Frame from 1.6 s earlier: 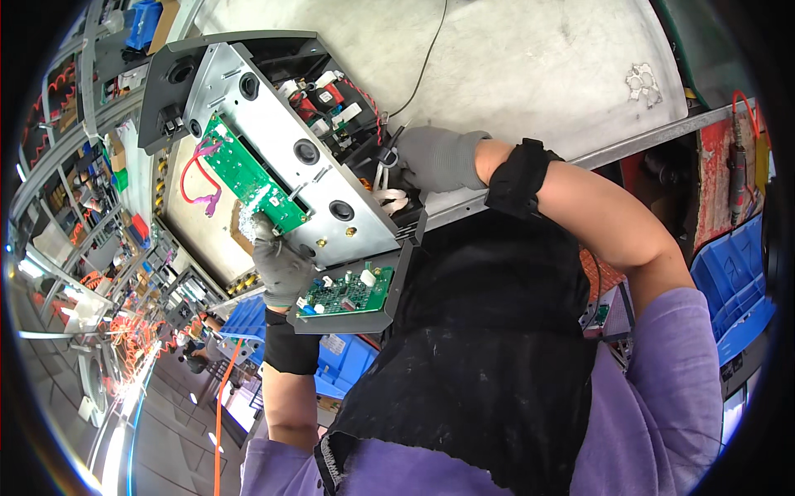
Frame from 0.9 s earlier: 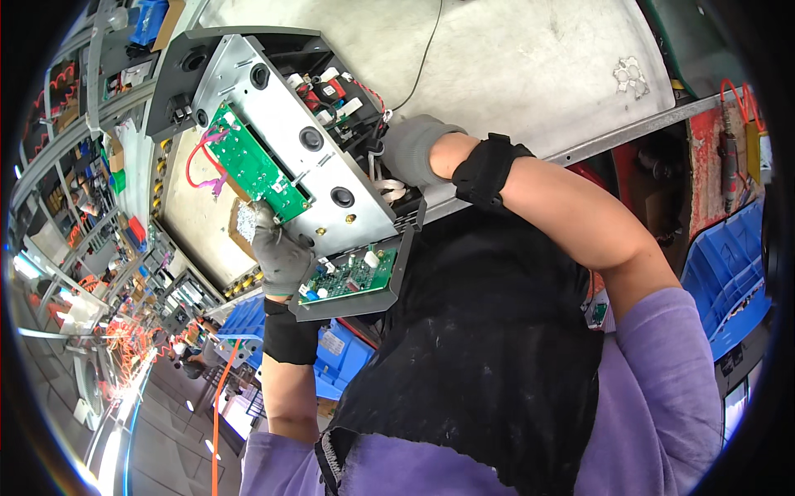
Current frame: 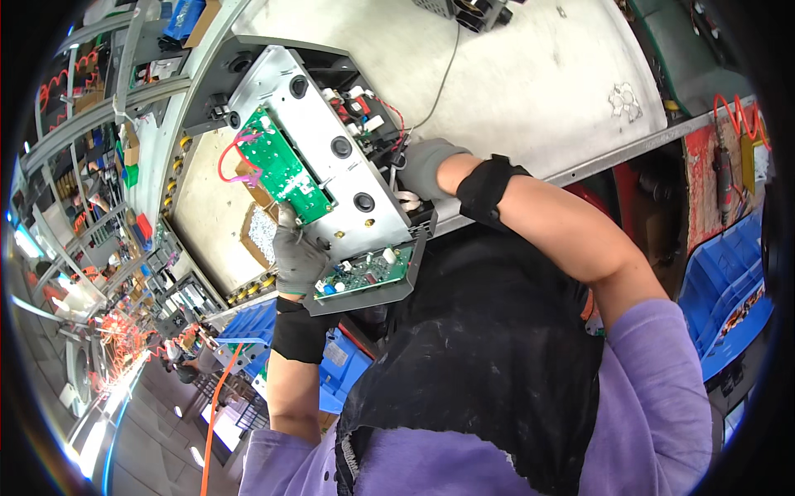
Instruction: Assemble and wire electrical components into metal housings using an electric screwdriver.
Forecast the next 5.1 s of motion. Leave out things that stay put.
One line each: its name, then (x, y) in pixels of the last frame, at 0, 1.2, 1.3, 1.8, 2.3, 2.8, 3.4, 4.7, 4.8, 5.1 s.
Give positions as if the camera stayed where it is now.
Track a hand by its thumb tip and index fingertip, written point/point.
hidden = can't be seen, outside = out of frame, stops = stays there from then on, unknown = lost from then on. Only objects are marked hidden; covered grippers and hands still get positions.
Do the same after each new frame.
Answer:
grey metal housing with circuit boards and copper coil: (320, 167) (383, 106) (392, 94) (378, 104) (356, 115) (359, 115) (360, 110) (352, 112) (352, 109) (293, 138)
left hand: (278, 205)/(301, 185) (356, 205)/(342, 188) (366, 187)/(342, 176) (339, 217)/(330, 208) (362, 210)/(326, 207) (368, 202)/(343, 204) (360, 209)/(338, 213) (349, 205)/(331, 209) (351, 205)/(331, 210) (334, 214)/(308, 220)
right hand: (411, 183)/(413, 179) outside outside unknown

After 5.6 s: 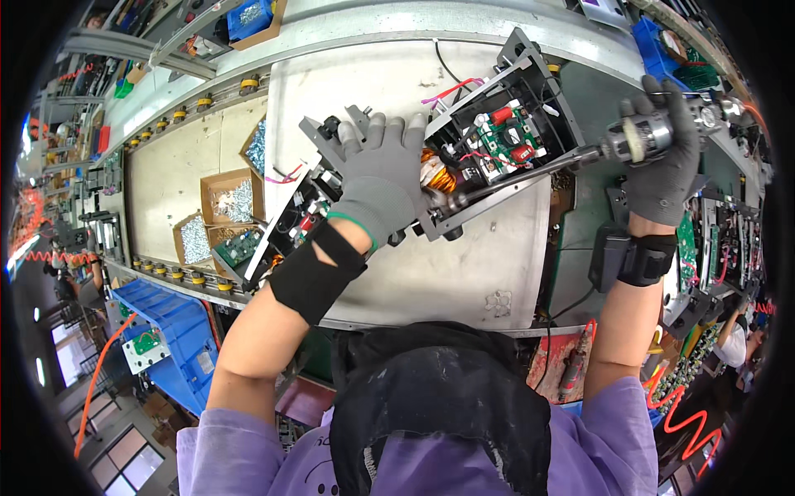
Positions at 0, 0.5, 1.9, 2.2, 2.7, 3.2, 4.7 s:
grey metal housing with circuit boards and copper coil: (484, 143) (479, 155) (454, 195) (456, 193) (460, 184) stops
silver pneumatic wrench with long socket extension: (652, 134) (610, 136) (569, 243) (570, 239) (622, 225) hidden hidden
left hand: (428, 187)/(412, 112) (399, 175)/(406, 144) (384, 187)/(386, 139) (384, 184)/(388, 145) (365, 194)/(355, 161) (399, 193)/(374, 178) (232, 193)/(233, 188)
right hand: (683, 102)/(660, 82) (625, 102)/(610, 95) (601, 227)/(578, 213) (603, 224)/(589, 207) (665, 205)/(650, 179) unknown

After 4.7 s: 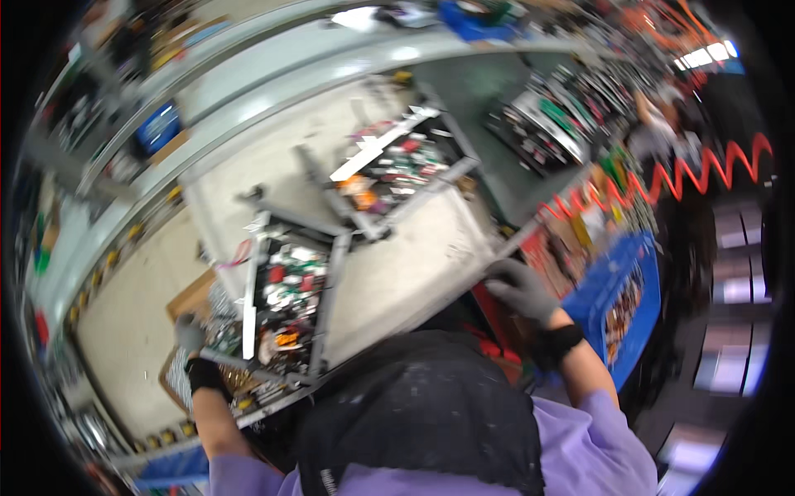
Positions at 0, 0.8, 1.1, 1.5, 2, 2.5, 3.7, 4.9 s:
grey metal housing with circuit boards and copper coil: (283, 298) (283, 298) (283, 298) (283, 298) (283, 298) (283, 298) (293, 285) (296, 269)
red and silver power screwdriver: (561, 254) (561, 254) (577, 219) (451, 362) (389, 414) (408, 405) (395, 340) (427, 335)
left hand: (195, 317)/(193, 314) (244, 381)/(242, 374) (366, 347)/(362, 328) (336, 369)/(339, 360) (306, 394)/(306, 385) (335, 390)/(343, 383) (288, 327)/(306, 314) (333, 305)/(338, 285)
right hand: (496, 286)/(495, 273) (559, 255)/(552, 249) (573, 232)/(567, 221) (462, 380)/(448, 337) (403, 430)/(393, 402) (416, 427)/(406, 396) (398, 365)/(398, 341) (418, 367)/(423, 325)

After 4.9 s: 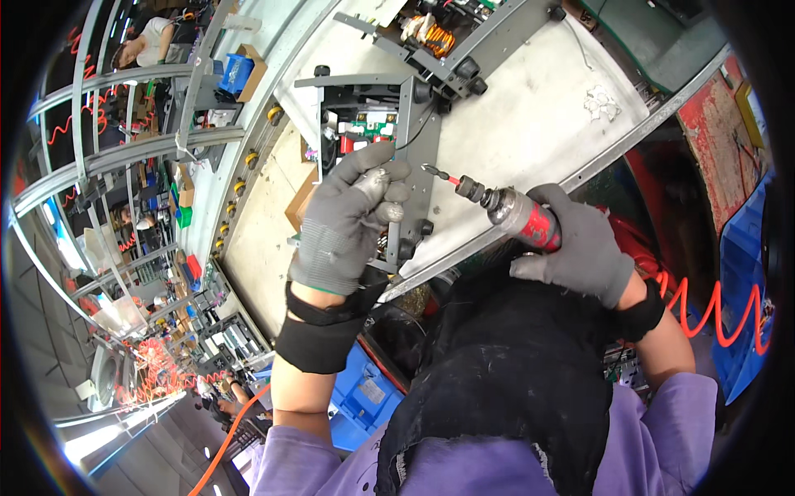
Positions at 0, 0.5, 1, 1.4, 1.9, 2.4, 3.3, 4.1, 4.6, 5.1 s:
grey metal housing with circuit boards and copper coil: (453, 31) (453, 31) (453, 31) (453, 31) (453, 31) (453, 16) (461, 8) (470, 4) outside outside
red and silver power screwdriver: (522, 217) (552, 194) (569, 161) (581, 156) (596, 153) (583, 112) (578, 95) (584, 83) (584, 69) (699, 106)
left hand: (376, 173)/(388, 147) (440, 108)/(452, 103) (467, 55)/(486, 60) (482, 44)/(500, 54) (483, 33)/(503, 50) (451, 21)/(470, 13) (448, 22)/(474, 8) (454, 16)/(479, 9) (457, 21)/(481, 12) (272, 132)/(268, 108)
right hand: (516, 269)/(534, 204) (537, 250)/(557, 188) (558, 217)/(577, 163) (573, 212)/(585, 155) (589, 195)/(594, 157) (576, 146)/(581, 132) (569, 127)/(580, 119) (571, 119)/(587, 100) (569, 110)/(586, 87) (693, 134)/(700, 117)

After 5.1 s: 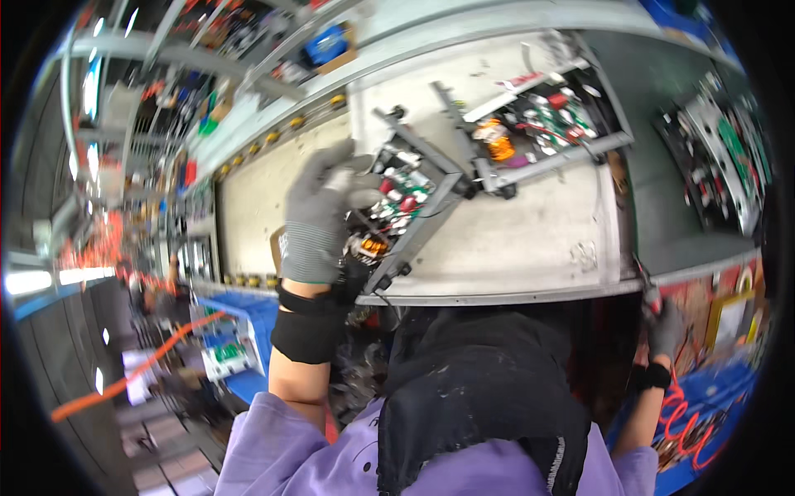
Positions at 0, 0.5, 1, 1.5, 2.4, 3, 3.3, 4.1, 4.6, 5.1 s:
grey metal housing with circuit boards and copper coil: (537, 124) (537, 124) (537, 124) (550, 149) (568, 146) (558, 132) (558, 132) (627, 123) (583, 172) (589, 166)
red and silver power screwdriver: (653, 301) (672, 311) stops
left hand: (346, 173)/(350, 146) (300, 214)/(288, 205) (352, 239)/(330, 228) (521, 188)/(526, 191) (499, 241)/(501, 205) (494, 258)/(494, 235) (501, 261)/(503, 245) (532, 103)/(536, 107) (508, 132)/(499, 120) (504, 127)/(504, 128)
right hand: (647, 310)/(663, 301) (675, 290)/(688, 262) (620, 77)/(631, 52) (614, 90)/(609, 87) (623, 81)/(615, 47) (582, 39)/(564, 12) (608, 105)/(600, 75) (676, 79)/(675, 78) (650, 225)/(628, 223) (645, 222)/(625, 228)

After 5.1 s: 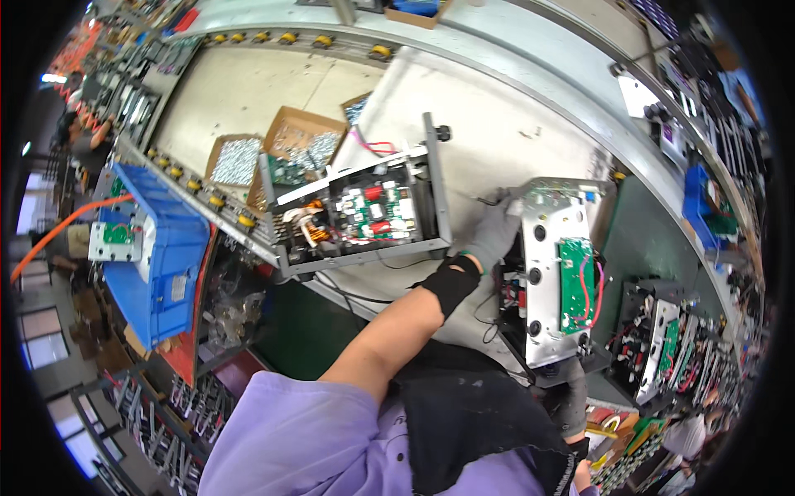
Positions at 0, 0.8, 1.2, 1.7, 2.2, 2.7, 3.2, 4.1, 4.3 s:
grey metal housing with circuit boards and copper coil: (360, 208) (364, 215) (375, 206) (417, 183) (433, 192) (422, 178) (379, 163) (379, 163) hidden
left hand: (519, 204)/(514, 198) (296, 260)/(283, 236) (325, 216)/(318, 184) (390, 142)/(388, 131) (400, 151)/(405, 134) (378, 175)/(384, 157) (252, 294)/(251, 284) (156, 313)/(155, 312) (158, 317)/(158, 317)
right hand: (578, 361)/(556, 349) (443, 133)/(463, 110) (484, 169)/(504, 145) (368, 301)/(397, 255) (363, 286)/(382, 252) (378, 287)/(401, 254) (414, 271)/(418, 238) (170, 164)/(179, 150) (174, 139)/(181, 129)

